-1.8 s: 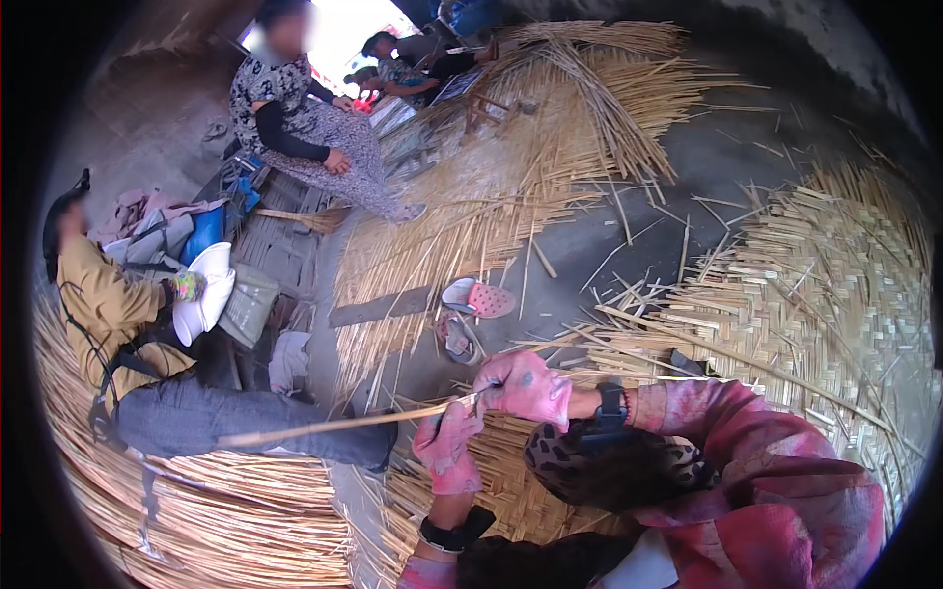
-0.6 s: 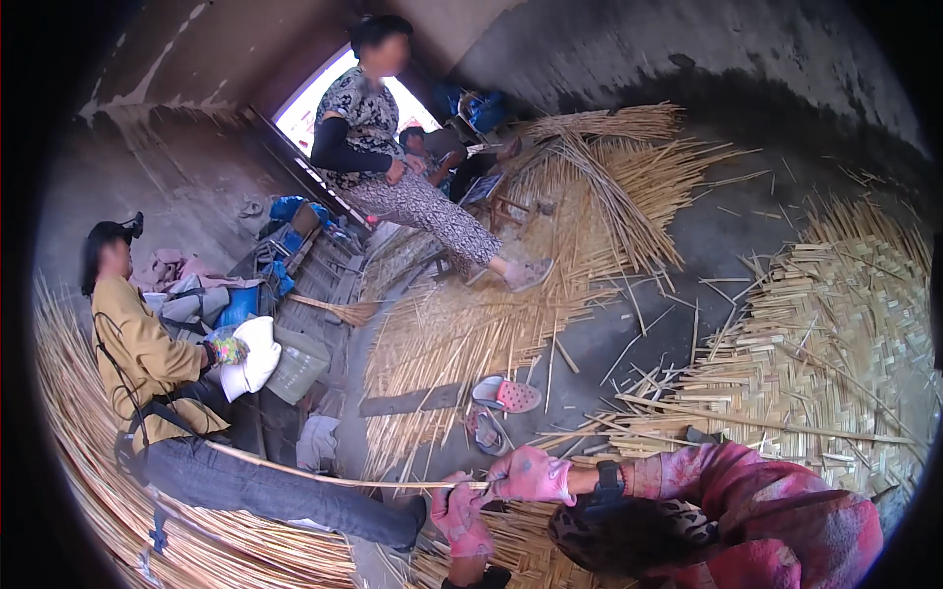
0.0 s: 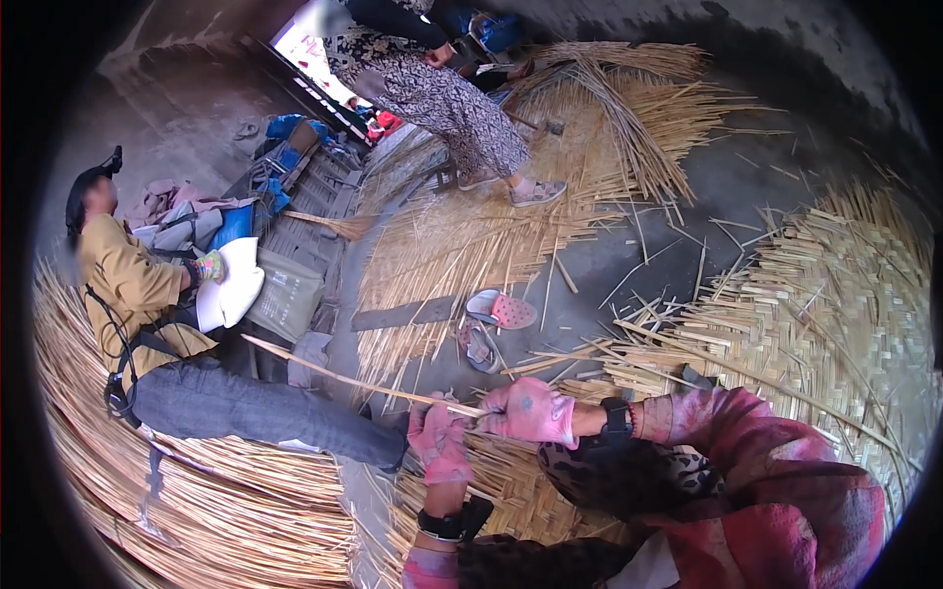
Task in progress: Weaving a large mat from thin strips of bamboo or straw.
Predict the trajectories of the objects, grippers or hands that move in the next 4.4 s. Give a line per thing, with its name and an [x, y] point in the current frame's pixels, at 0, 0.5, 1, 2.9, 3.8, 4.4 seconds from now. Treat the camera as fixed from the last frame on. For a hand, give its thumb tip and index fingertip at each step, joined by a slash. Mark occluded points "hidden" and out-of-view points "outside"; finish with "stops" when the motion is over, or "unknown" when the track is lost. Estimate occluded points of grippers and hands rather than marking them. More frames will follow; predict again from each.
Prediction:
long thin reed strip: [365, 386] [367, 386] [333, 417] [367, 466] outside outside
left hand: [435, 407]/[432, 395] [401, 409]/[416, 390] [386, 414]/[377, 402] [337, 456]/[334, 449] outside outside
right hand: [488, 422]/[487, 419] [493, 428]/[496, 423] [495, 418]/[491, 414] [489, 442]/[489, 441] [447, 577]/[449, 579] [514, 559]/[516, 561]

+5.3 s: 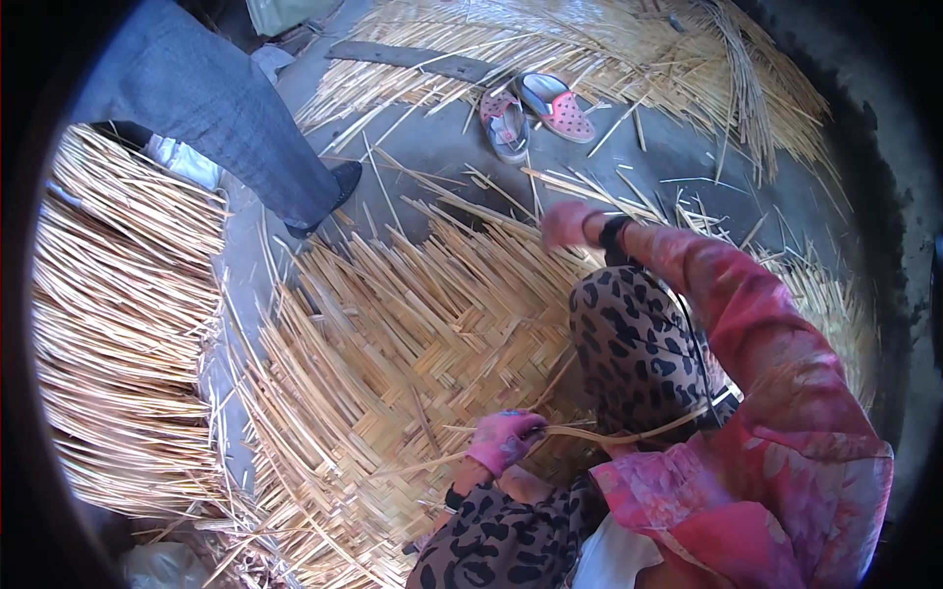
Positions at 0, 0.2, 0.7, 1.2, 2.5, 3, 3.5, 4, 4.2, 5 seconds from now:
long thin reed strip: [567, 431] [581, 428] [587, 438] [564, 444] [564, 444] [564, 444] [564, 444] [564, 444] [564, 444] [489, 437]
short wide reed strip: hidden hidden hidden hidden [635, 189] [621, 110] [425, 309] [355, 364] [353, 373] [388, 450]
left hand: [538, 436]/[540, 427] [555, 432]/[552, 428] [567, 446]/[565, 442] [555, 416]/[557, 406] [530, 382]/[533, 382] [537, 388]/[540, 393] [395, 325]/[400, 294] [339, 365]/[347, 355] [359, 370]/[357, 354] [386, 453]/[384, 438]
right hand: [551, 240]/[552, 234] [572, 242]/[571, 231] [570, 211]/[575, 208] [563, 201]/[548, 206] [648, 201]/[643, 199] [643, 168]/[640, 164] [527, 284]/[529, 286] [444, 369]/[443, 373] [446, 368]/[440, 374] [440, 420]/[448, 423]

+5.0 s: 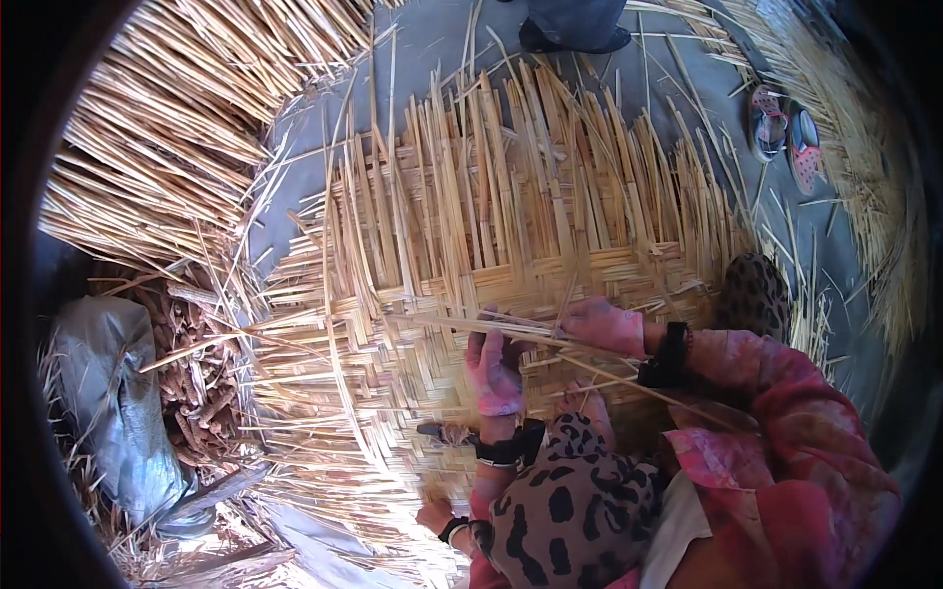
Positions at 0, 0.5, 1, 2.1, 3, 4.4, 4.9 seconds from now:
long thin reed strip: [589, 367] [589, 368] [587, 364] [554, 366] hidden [508, 310] [508, 310]
short wide reed strip: [486, 325] [471, 310] [484, 308] [488, 274] [502, 201] [502, 203] [526, 253]
left hand: [494, 331]/[495, 312] [489, 323]/[490, 316] [502, 318]/[502, 310] [503, 313]/[502, 307] [544, 309]/[544, 310] [443, 323]/[437, 329] [446, 335]/[438, 339]
right hand: [562, 324]/[561, 330] [542, 342]/[545, 340] [552, 334]/[552, 339] [553, 321]/[551, 317] [522, 260]/[518, 263] [463, 319]/[460, 315] [464, 329]/[455, 322]

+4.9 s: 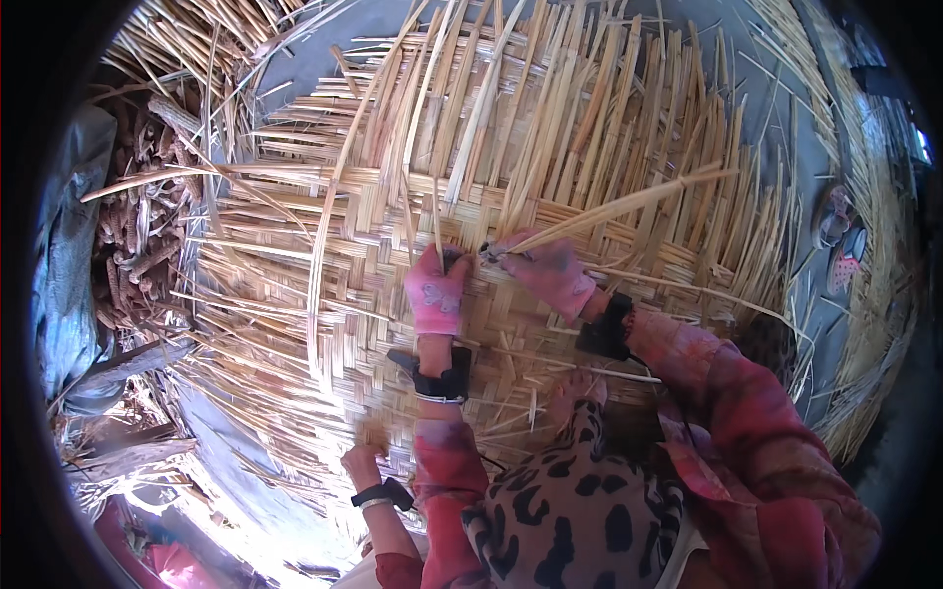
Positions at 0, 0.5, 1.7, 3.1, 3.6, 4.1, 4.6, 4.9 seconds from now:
short wide reed strip: [611, 211] [619, 238] [534, 131] [539, 128] [523, 123] [506, 121] [581, 138] [690, 137]
small narrow reed piece: hidden hidden hidden hidden hidden hidden [473, 168] [529, 202]
left hand: [468, 257]/[456, 257] [458, 249]/[455, 249] [520, 189]/[514, 189] [526, 196]/[521, 195] [515, 193]/[510, 189] [506, 186]/[500, 186] [514, 200]/[519, 198] [537, 229]/[535, 215]
right hand: [502, 259]/[494, 247] [503, 266]/[496, 248] [484, 218]/[495, 221] [485, 248]/[493, 251] [486, 233]/[497, 229] [480, 224]/[489, 232] [553, 239]/[546, 238] [640, 197]/[628, 175]

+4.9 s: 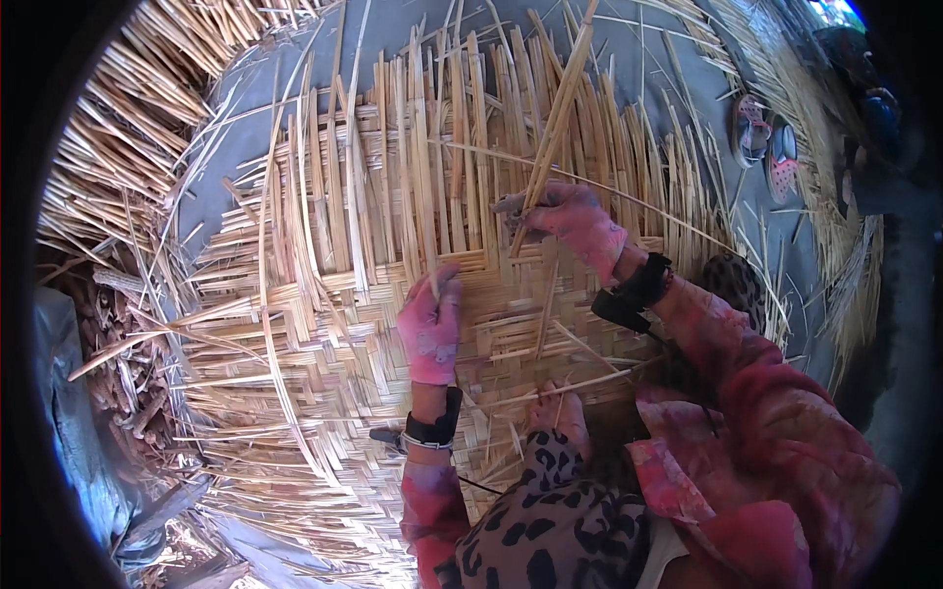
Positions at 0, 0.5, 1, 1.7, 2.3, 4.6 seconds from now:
short wide reed strip: [553, 133] [538, 163] [474, 211] [564, 178] [541, 164] hidden
small narrow reed piece: [430, 262] [455, 237] [391, 279] hidden hidden [403, 323]
left hand: [446, 284]/[441, 270] [457, 278]/[457, 257] [438, 299]/[445, 284] [494, 320]/[492, 288] [495, 301]/[481, 284] [389, 308]/[401, 290]
right hand: [526, 214]/[508, 198] [521, 241]/[514, 234] [525, 308]/[514, 303] [527, 251]/[519, 238] [520, 247]/[522, 238] [577, 224]/[578, 193]

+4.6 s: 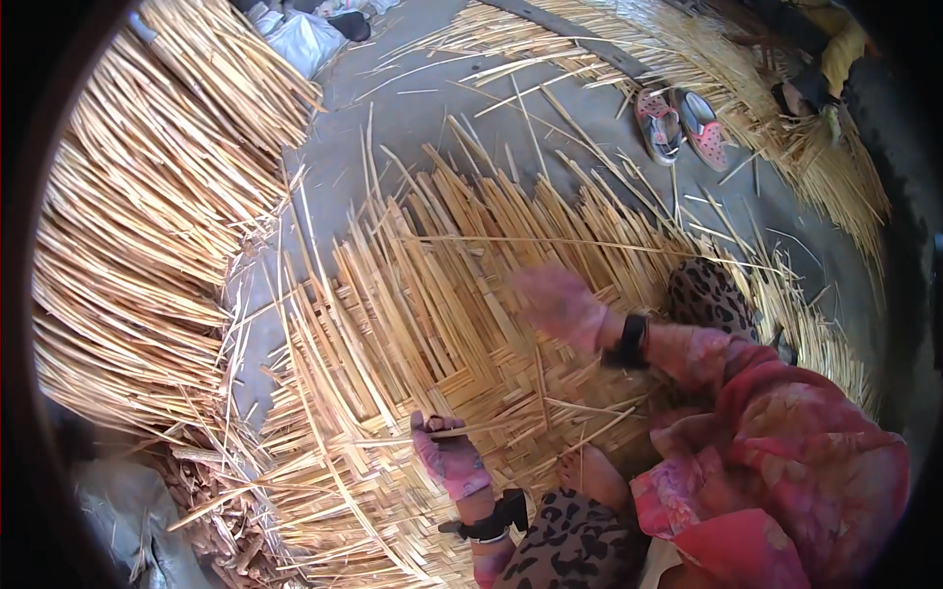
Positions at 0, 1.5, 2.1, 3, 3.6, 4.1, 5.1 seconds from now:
long thin reed strip: [597, 244] [567, 383] [415, 452] [410, 445] [409, 314] [407, 380] [432, 416]
left hand: [413, 428]/[419, 412] [487, 411]/[485, 402] [419, 444]/[419, 439] [436, 429]/[423, 424] [440, 403]/[435, 397] [457, 414]/[469, 391] [524, 413]/[522, 400]
right hand: [534, 310]/[525, 284] [538, 398]/[535, 393] [548, 378]/[540, 373] [572, 381]/[573, 383] [547, 325]/[549, 332] [576, 398]/[573, 393] [636, 409]/[622, 404]

